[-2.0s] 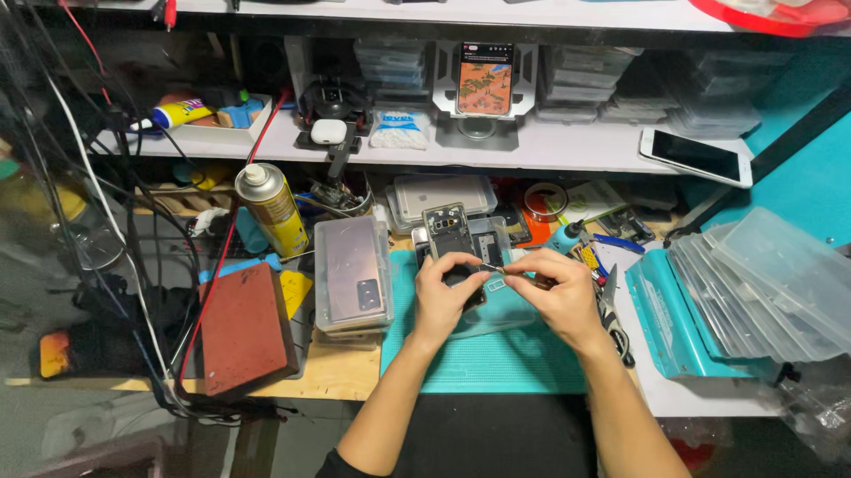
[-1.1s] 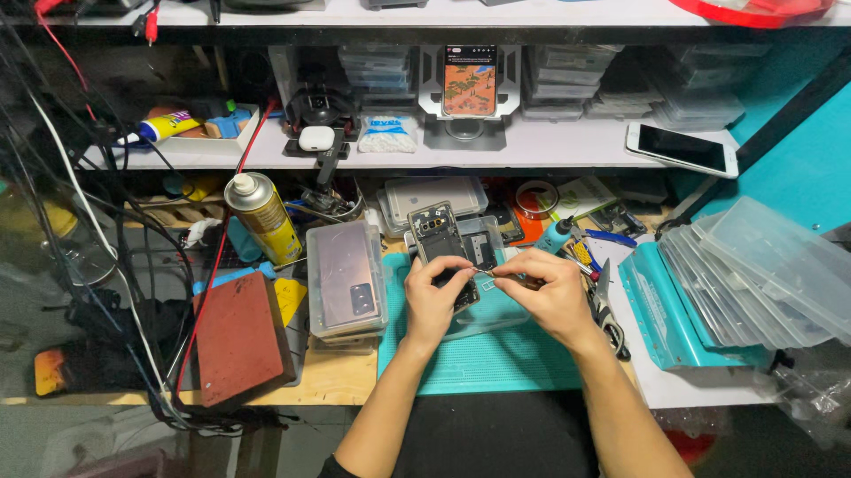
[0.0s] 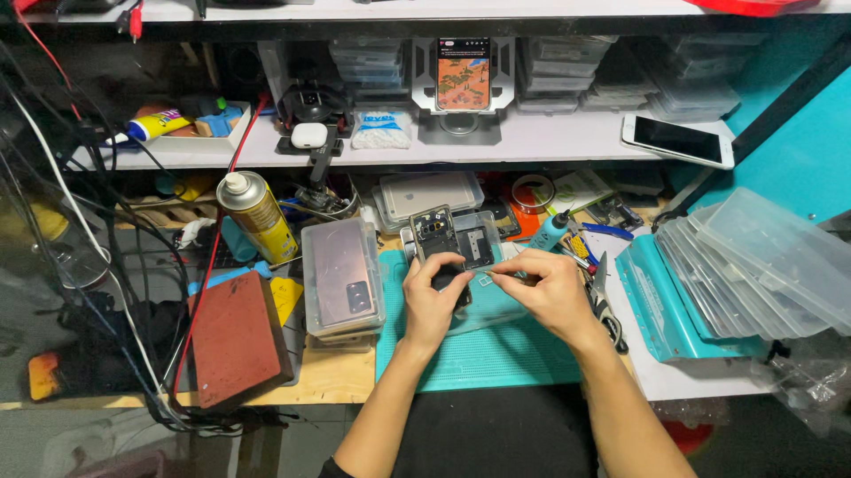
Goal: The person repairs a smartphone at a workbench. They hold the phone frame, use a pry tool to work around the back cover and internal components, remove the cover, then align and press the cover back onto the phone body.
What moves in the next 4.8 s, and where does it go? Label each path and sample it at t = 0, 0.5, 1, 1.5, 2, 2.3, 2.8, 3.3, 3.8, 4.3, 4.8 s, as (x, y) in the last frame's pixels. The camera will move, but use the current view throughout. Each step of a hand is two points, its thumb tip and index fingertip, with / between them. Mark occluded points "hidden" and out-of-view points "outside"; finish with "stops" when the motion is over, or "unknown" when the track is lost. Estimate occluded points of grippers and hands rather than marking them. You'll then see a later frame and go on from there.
smartphone with exposed internals: (440, 258) (468, 270) (499, 328) (535, 349) (597, 369) (596, 387) (581, 376) (580, 361) (520, 290) (484, 299) (550, 299)
thin precision screwdriver: (507, 274) (512, 258) (539, 318) (586, 339) (651, 372) (640, 389) (628, 380) (623, 366) (643, 328) (596, 343) (632, 308)
left hand: (468, 275)/(458, 259) (468, 273)/(435, 225) (495, 313)/(470, 267) (532, 352)/(521, 306) (583, 384)/(582, 325) (585, 408)/(589, 350) (569, 394)/(574, 342) (568, 377)/(574, 326) (519, 306)/(500, 261) (490, 291)/(450, 245) (584, 313)/(566, 295)
right hand: (497, 279)/(496, 270) (501, 260)/(498, 248) (529, 319)/(525, 306) (572, 340)/(568, 325) (642, 356)/(622, 347) (635, 370)/(620, 356) (611, 385)/(615, 357) (605, 365)/(612, 341) (625, 333)/(626, 316) (579, 354)/(578, 343) (621, 315)/(618, 301)

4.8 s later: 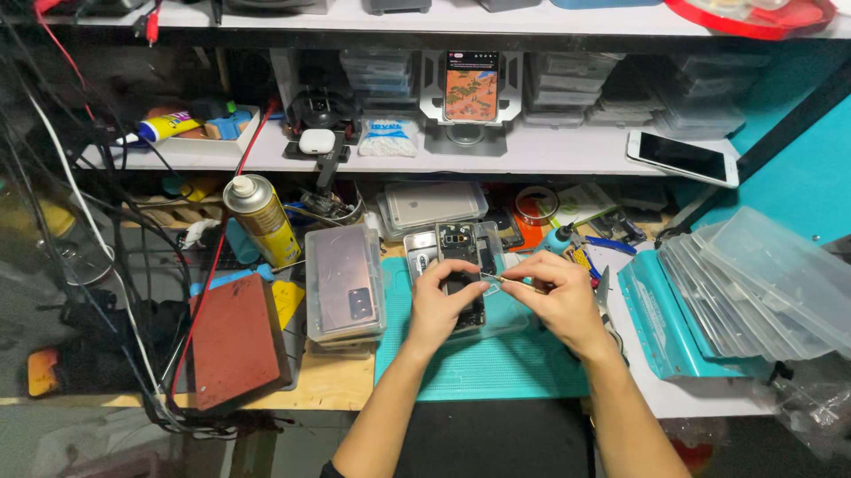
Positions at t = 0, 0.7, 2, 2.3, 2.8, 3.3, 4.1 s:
smartphone with exposed internals: (460, 275) (461, 267) (448, 302) (437, 313) (427, 318) (430, 312) (423, 273)
thin precision screwdriver: (516, 281) (515, 275) (505, 284) (492, 294) (482, 299) (484, 295) (473, 275)
left hand: (485, 286)/(474, 272) (478, 273)/(475, 267) (445, 296)/(417, 246) (433, 307)/(420, 264) (424, 313)/(415, 272) (425, 312)/(421, 272) (415, 291)/(419, 251)
right hand: (507, 286)/(506, 275) (505, 282)/(503, 271) (492, 286)/(493, 268) (480, 292)/(477, 281) (468, 298)/(467, 285) (470, 294)/(469, 282) (472, 265)/(468, 263)

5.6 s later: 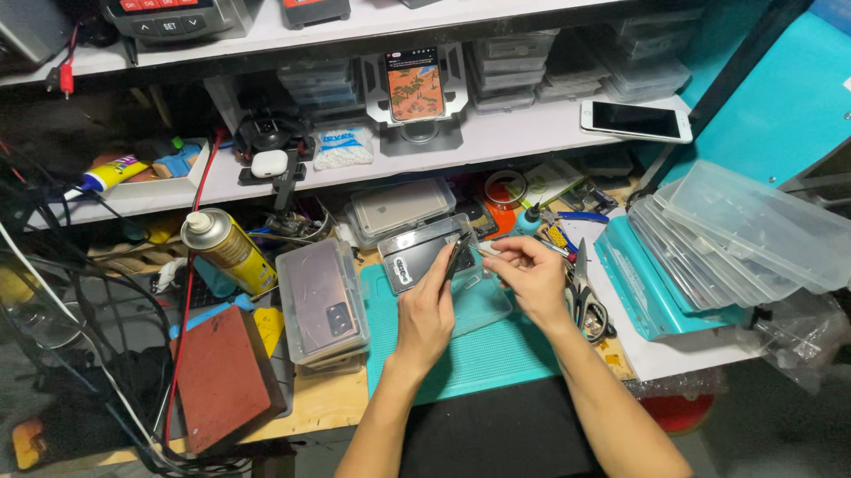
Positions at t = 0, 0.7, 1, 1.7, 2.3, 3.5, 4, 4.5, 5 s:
smartphone with exposed internals: (453, 263) (456, 265) (419, 265) (437, 280) (457, 278) (459, 280) (462, 284) stops
thin precision screwdriver: (500, 259) (508, 257) (510, 274) (517, 269) (505, 267) (510, 273) stops
left hand: (446, 283)/(450, 240) (450, 276)/(448, 237) (415, 267)/(387, 237) (449, 273)/(441, 258) (471, 273)/(462, 266) (469, 276)/(464, 272) stops
right hand: (489, 261)/(493, 246) (493, 259)/(494, 250) (499, 279)/(500, 270) (503, 274)/(503, 265) (496, 278)/(494, 268) (499, 283)/(496, 271) stops

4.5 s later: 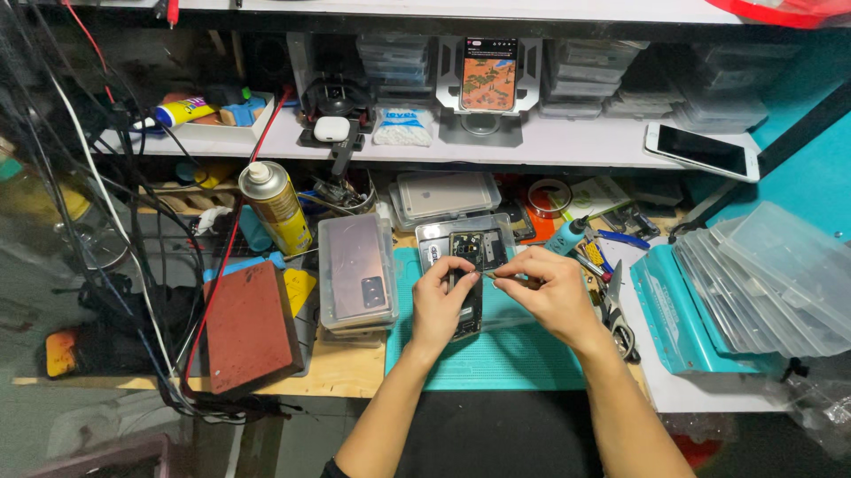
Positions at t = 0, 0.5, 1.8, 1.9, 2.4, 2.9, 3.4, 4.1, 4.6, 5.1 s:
smartphone with exposed internals: (465, 284) (461, 282) (461, 288) (461, 288) (463, 288) (460, 287) (457, 286) (442, 278) (449, 267) (451, 263)
thin precision screwdriver: (513, 278) (511, 278) (493, 275) (493, 274) (493, 274) (490, 274) (487, 275) (472, 278) (482, 279) (475, 278)
left hand: (475, 276)/(471, 271) (470, 276)/(468, 271) (455, 279)/(430, 229) (456, 280)/(431, 229) (458, 279)/(434, 230) (455, 281)/(443, 238) (449, 267)/(446, 244) (435, 267)/(432, 242) (447, 267)/(444, 237) (445, 264)/(444, 235)
right hand: (500, 282)/(499, 272) (497, 283)/(497, 272) (480, 275)/(478, 265) (479, 275)/(477, 264) (479, 276)/(478, 265) (476, 276)/(474, 266) (474, 276)/(473, 265) (456, 284)/(462, 264) (468, 278)/(472, 265) (471, 270)/(467, 265)

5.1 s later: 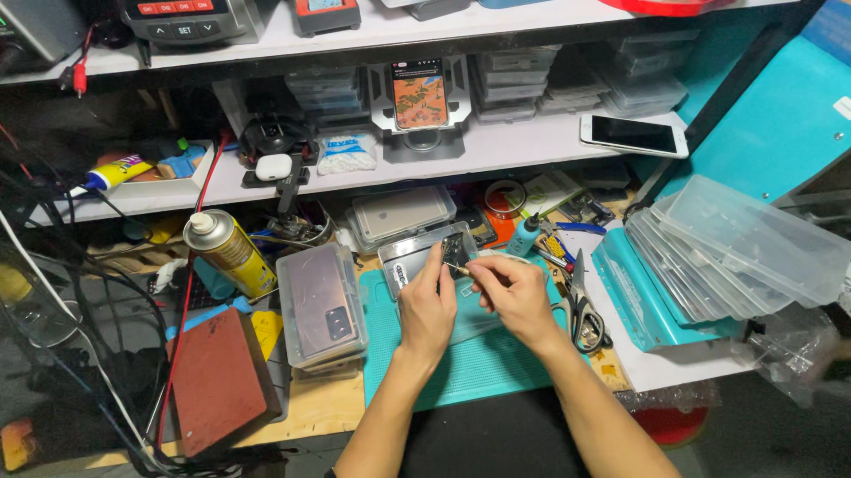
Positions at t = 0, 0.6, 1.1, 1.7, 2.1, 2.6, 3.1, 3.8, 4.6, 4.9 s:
smartphone with exposed internals: (451, 266) (454, 266) (456, 267) (450, 267) (453, 263) (404, 257) (420, 273) (436, 276) stops
thin precision screwdriver: (476, 276) (485, 277) (486, 285) (481, 277) (486, 275) (507, 275) (477, 302) (487, 278) stops
left hand: (445, 268)/(439, 240) (452, 270)/(449, 240) (451, 274)/(451, 242) (445, 274)/(441, 242) (448, 274)/(444, 241) (400, 265)/(388, 238) (418, 276)/(408, 249) (451, 279)/(440, 262) (447, 274)/(442, 270) (446, 273)/(442, 270)
right hand: (471, 269)/(466, 266) (474, 280)/(476, 263) (480, 271)/(475, 264) (469, 279)/(467, 269) (473, 274)/(469, 270) (496, 282)/(496, 270) (467, 309)/(466, 301) (477, 283)/(477, 273) stops

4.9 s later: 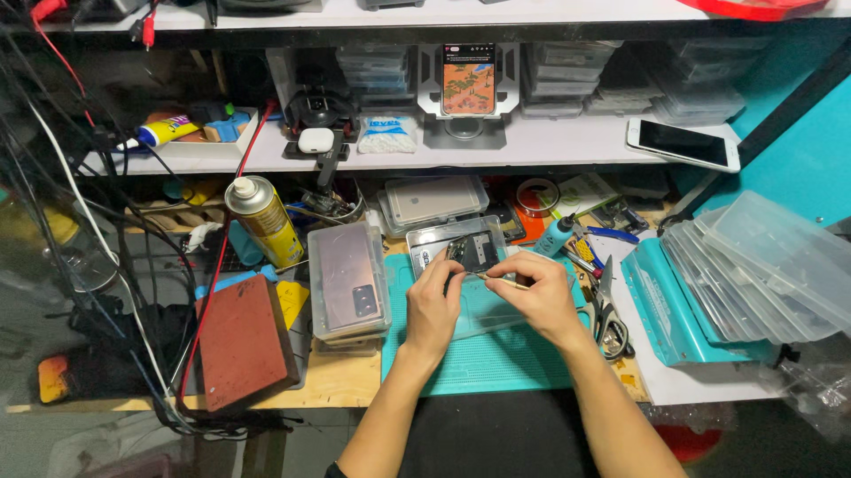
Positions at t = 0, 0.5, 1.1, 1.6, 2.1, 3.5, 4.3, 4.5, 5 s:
smartphone with exposed internals: (452, 270) (453, 268) (445, 270) (458, 288) (470, 285) (478, 265) stops
thin precision screwdriver: (503, 281) (504, 280) (508, 273) (513, 266) (504, 268) (509, 269) (513, 276) stops
left hand: (460, 273)/(456, 268) (462, 272)/(458, 267) (447, 267)/(434, 251) (447, 264)/(437, 238) (465, 266)/(456, 237) (472, 265)/(469, 241) (477, 269)/(472, 245) stops
right hand: (490, 283)/(491, 274) (491, 283)/(492, 275) (500, 275)/(502, 267) (508, 269)/(510, 260) (494, 269)/(492, 256) (503, 264)/(499, 262) (497, 282)/(505, 258) (510, 267)/(504, 260) (497, 282)/(502, 257)

